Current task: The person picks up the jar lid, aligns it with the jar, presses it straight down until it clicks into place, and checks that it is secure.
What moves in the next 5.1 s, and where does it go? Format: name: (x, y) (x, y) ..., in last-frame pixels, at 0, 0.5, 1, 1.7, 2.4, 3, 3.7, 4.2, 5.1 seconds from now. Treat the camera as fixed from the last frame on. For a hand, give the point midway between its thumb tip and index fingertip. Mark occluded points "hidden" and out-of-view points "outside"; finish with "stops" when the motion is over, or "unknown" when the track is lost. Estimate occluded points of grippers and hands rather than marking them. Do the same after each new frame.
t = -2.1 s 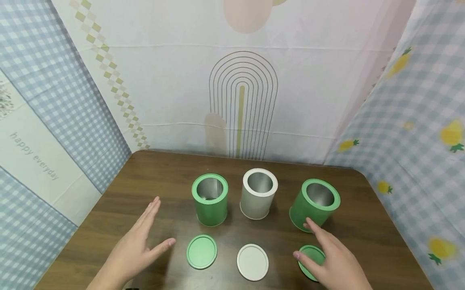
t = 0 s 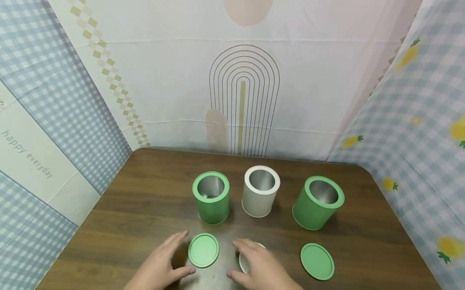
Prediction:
green round jar lid: (203, 250) (203, 250) (203, 250) (202, 251) (202, 250) (203, 243) (203, 241) (203, 240) (203, 237)
right hand: (232, 255) (228, 254) (220, 256) (216, 255) (215, 251) (213, 243) stops

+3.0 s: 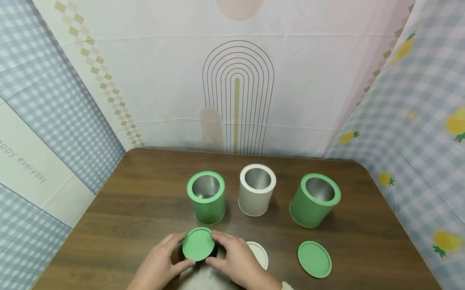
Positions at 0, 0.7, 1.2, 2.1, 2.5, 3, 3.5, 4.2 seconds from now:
green round jar lid: (198, 244) (198, 243) (198, 242) (198, 239) (200, 234) (204, 227) (204, 222) (204, 219)
left hand: (194, 247) (193, 245) (194, 246) (194, 243) (195, 239) (198, 232) (198, 226) (199, 222)
right hand: (209, 244) (209, 243) (209, 243) (209, 242) (211, 238) (214, 233) (215, 228) (216, 224)

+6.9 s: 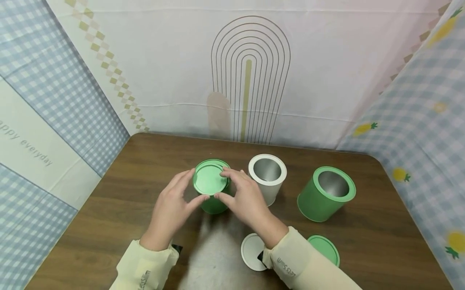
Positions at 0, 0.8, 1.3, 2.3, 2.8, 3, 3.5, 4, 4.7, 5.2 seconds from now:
green round jar lid: (210, 180) (211, 174) (213, 172) (211, 175) (211, 174) (212, 175) (212, 175) (215, 170) stops
left hand: (204, 184) (207, 176) (207, 175) (206, 175) (206, 176) (207, 176) (208, 175) (209, 170) (212, 169) (209, 172)
right hand: (219, 185) (221, 179) (222, 177) (220, 177) (220, 177) (220, 177) (221, 177) (224, 171) stops

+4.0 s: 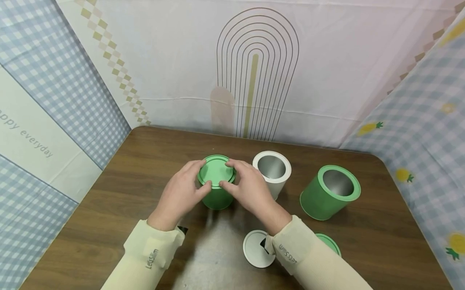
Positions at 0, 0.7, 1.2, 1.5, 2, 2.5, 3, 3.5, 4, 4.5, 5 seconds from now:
left hand: (210, 171) (213, 170) (210, 173) (212, 175) (220, 180) (226, 188) (233, 195) (235, 198) (239, 202) (240, 207) (242, 210)
right hand: (225, 173) (225, 170) (226, 173) (228, 174) (233, 179) (234, 185) (238, 191) (242, 197) (245, 203) (250, 208) (256, 215)

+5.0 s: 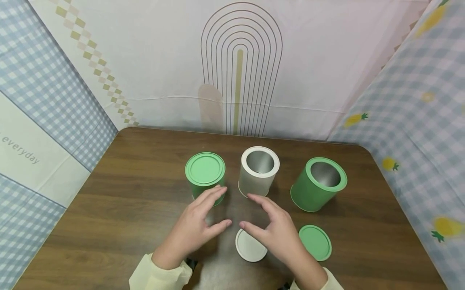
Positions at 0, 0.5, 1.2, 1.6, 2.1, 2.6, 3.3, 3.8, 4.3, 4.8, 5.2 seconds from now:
right hand: (246, 209) (250, 214) (254, 222) (255, 225) (258, 232) (258, 240) (261, 244) stops

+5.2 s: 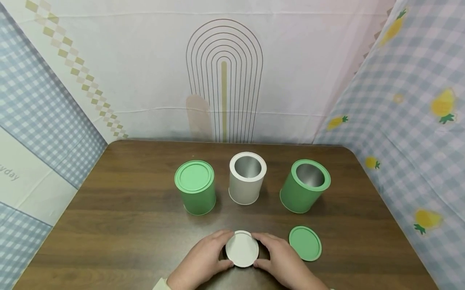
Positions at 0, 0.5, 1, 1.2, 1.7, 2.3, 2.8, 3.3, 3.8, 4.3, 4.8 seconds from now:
white round jar lid: (242, 249) (242, 247) (242, 242) (242, 240) (243, 235) (243, 230) (245, 227) (245, 224) (246, 221) (247, 214) (247, 209)
left hand: (236, 247) (235, 245) (234, 240) (234, 239) (235, 235) (235, 231) (237, 228) (237, 226) (237, 224) (239, 217) (240, 212)
right hand: (253, 248) (251, 248) (252, 243) (253, 242) (254, 236) (253, 232) (254, 229) (255, 226) (256, 223) (258, 218) (260, 214)

